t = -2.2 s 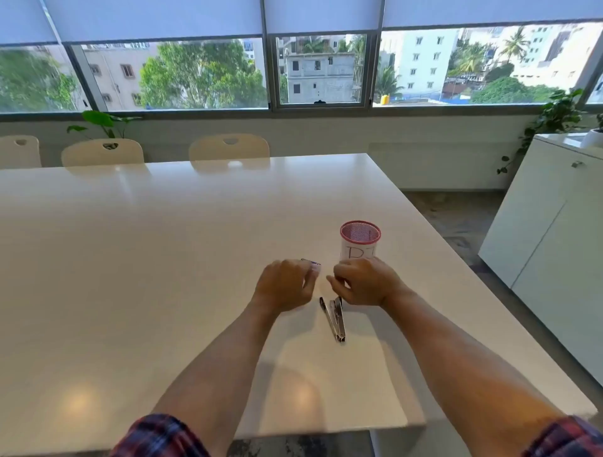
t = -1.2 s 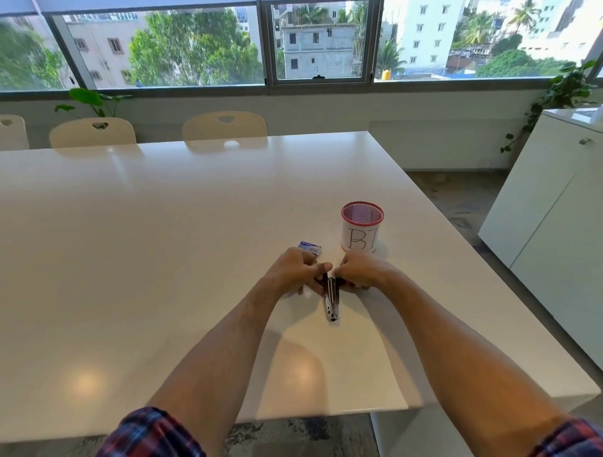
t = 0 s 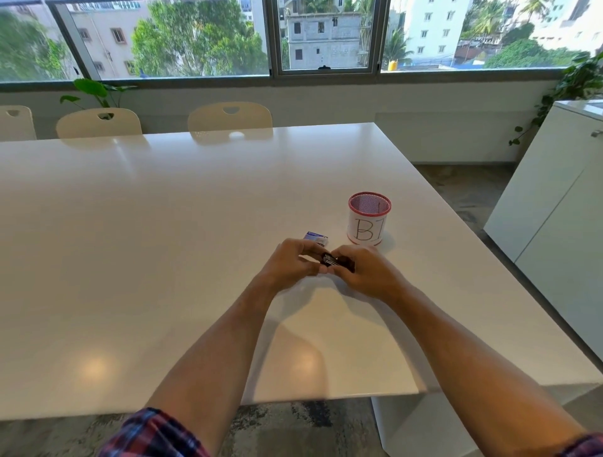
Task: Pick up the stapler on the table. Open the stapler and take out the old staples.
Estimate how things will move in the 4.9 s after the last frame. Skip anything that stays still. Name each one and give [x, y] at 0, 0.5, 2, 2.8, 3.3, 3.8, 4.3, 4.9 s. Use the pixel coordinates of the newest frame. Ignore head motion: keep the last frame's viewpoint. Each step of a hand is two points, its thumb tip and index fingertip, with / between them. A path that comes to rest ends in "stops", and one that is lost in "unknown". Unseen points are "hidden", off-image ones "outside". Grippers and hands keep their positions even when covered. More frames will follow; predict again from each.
metal stapler: [336, 261] [335, 256] [332, 251] [333, 256] [330, 243] [328, 254] [323, 248] [323, 239]
left hand: [328, 272]/[329, 255] [324, 266]/[325, 246] [322, 239]/[323, 230] [326, 253]/[325, 242] [325, 249]/[330, 242] [322, 238]/[324, 237] [322, 240]/[320, 235] [294, 246]/[293, 232]
right hand: [330, 268]/[330, 263] [326, 261]/[324, 250] [337, 240]/[320, 243] [333, 239]/[322, 248] [319, 245]/[321, 244] [328, 234]/[321, 240] [327, 229]/[323, 228] [360, 227]/[346, 223]

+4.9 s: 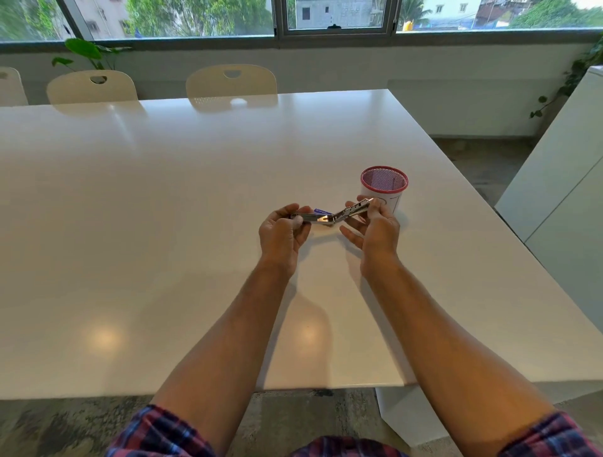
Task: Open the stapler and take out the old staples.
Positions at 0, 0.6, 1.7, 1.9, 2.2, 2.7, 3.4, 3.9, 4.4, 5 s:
metal stapler: [333, 218] [343, 228] [342, 230] [339, 231] [347, 232] [338, 231] [344, 227] [321, 235] [327, 236] [327, 237]
left hand: [300, 224]/[299, 210] [328, 242]/[344, 218] [329, 241]/[352, 215] [335, 241]/[347, 220] [341, 229]/[348, 222] [345, 228]/[345, 223] [341, 226]/[332, 219] [319, 253]/[332, 229] [317, 241]/[327, 226] [322, 241]/[328, 229]
right hand: [373, 204]/[357, 200] [365, 222]/[349, 223] [357, 215]/[353, 221] [356, 217]/[354, 222] [350, 220]/[346, 224] [353, 219]/[348, 223] [349, 219]/[341, 225] [354, 240]/[347, 233] [351, 241]/[344, 222] [352, 240]/[341, 223]

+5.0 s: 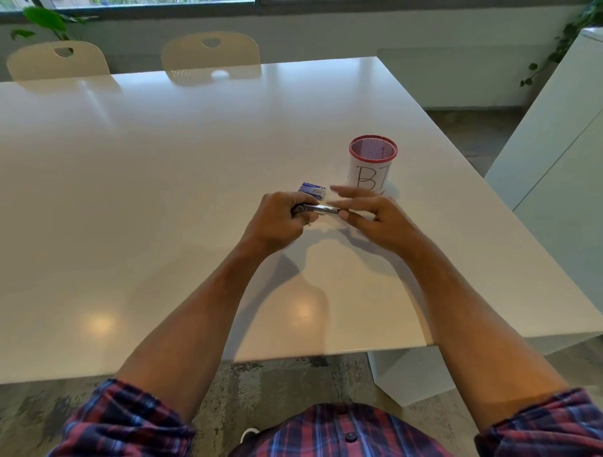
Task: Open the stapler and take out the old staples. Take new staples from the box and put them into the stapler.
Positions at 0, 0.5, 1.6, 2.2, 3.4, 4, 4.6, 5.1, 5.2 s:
metal stapler: [316, 209] [312, 210] [303, 208] [304, 207] [323, 210] [326, 217] [316, 207] [324, 211] [322, 213]
left hand: [311, 214]/[317, 202] [316, 206]/[318, 213] [311, 202]/[324, 209] [312, 199]/[325, 208] [323, 220]/[333, 209] [315, 221]/[329, 210] [314, 212]/[325, 198] [309, 212]/[327, 200] [310, 213]/[326, 201]
right hand: [342, 211]/[330, 195] [347, 193]/[341, 188] [331, 200]/[327, 193] [343, 190]/[350, 188] [339, 218]/[339, 208] [336, 220]/[334, 213] [341, 202]/[340, 197] [339, 220]/[334, 210] [340, 218]/[334, 209]

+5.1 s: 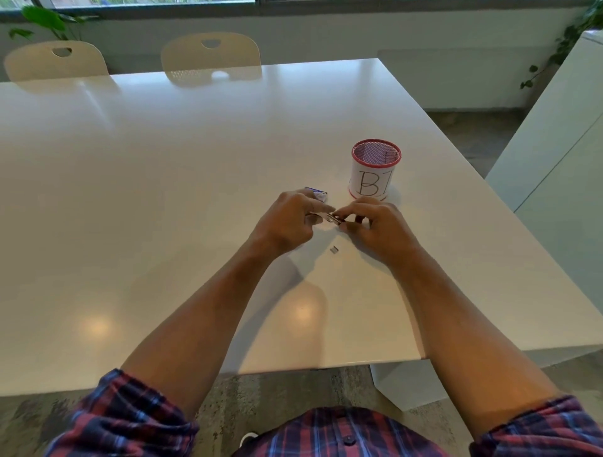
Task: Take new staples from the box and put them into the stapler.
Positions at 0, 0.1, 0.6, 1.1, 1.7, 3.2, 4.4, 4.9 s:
short strip of old staples: [334, 250] [334, 250] [334, 250] [334, 250] [334, 250] [334, 250] [335, 246] [345, 223]
left hand: [311, 218]/[329, 205] [312, 219]/[328, 207] [315, 209]/[321, 205] [312, 209]/[315, 211] [310, 215]/[312, 210] [321, 219]/[325, 205] [333, 244]/[336, 238] [340, 224]/[342, 221]
right hand: [342, 226]/[337, 216] [342, 224]/[336, 215] [346, 203]/[340, 196] [354, 199]/[349, 201] [350, 208]/[347, 209] [343, 220]/[339, 208] [350, 235]/[346, 233] [348, 226]/[349, 228]

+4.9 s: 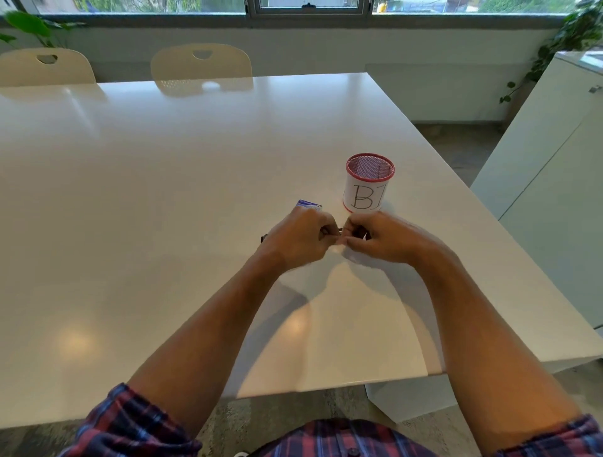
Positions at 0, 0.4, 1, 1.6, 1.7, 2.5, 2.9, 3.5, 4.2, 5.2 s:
short strip of old staples: [341, 237] [354, 172] [372, 157] hidden hidden hidden hidden hidden hidden hidden
small blue staple box: [308, 205] [308, 205] [308, 205] [308, 205] [308, 205] [306, 208] [304, 208] [301, 210] [299, 211] [294, 210]
left hand: [335, 239]/[337, 235] [354, 174]/[353, 169] [355, 163]/[367, 156] [347, 166]/[347, 163] [336, 173]/[335, 172] [297, 215]/[303, 200] [299, 215]/[301, 202] [293, 218]/[294, 205] [290, 219]/[290, 206] [287, 218]/[294, 205]
right hand: [343, 240]/[345, 242] [360, 177]/[364, 175] [382, 157]/[373, 150] [363, 161]/[362, 157] [353, 169]/[352, 164] [317, 208]/[312, 204] [318, 215]/[309, 203] [314, 215]/[312, 199] [319, 208]/[316, 202] [316, 204]/[314, 202]

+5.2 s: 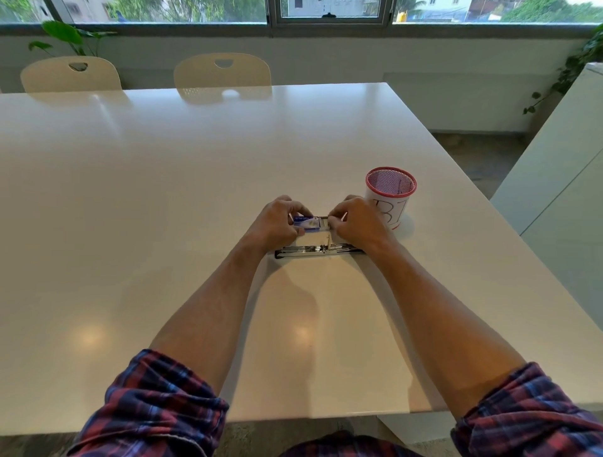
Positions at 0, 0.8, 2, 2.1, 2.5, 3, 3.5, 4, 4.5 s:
left hand: [302, 231]/[309, 217] [302, 233]/[310, 216] [302, 231]/[309, 215] [301, 231]/[309, 215] [301, 230]/[309, 215] [302, 231]/[310, 215] [302, 229]/[310, 215] [303, 231]/[326, 215] [304, 232]/[323, 216]

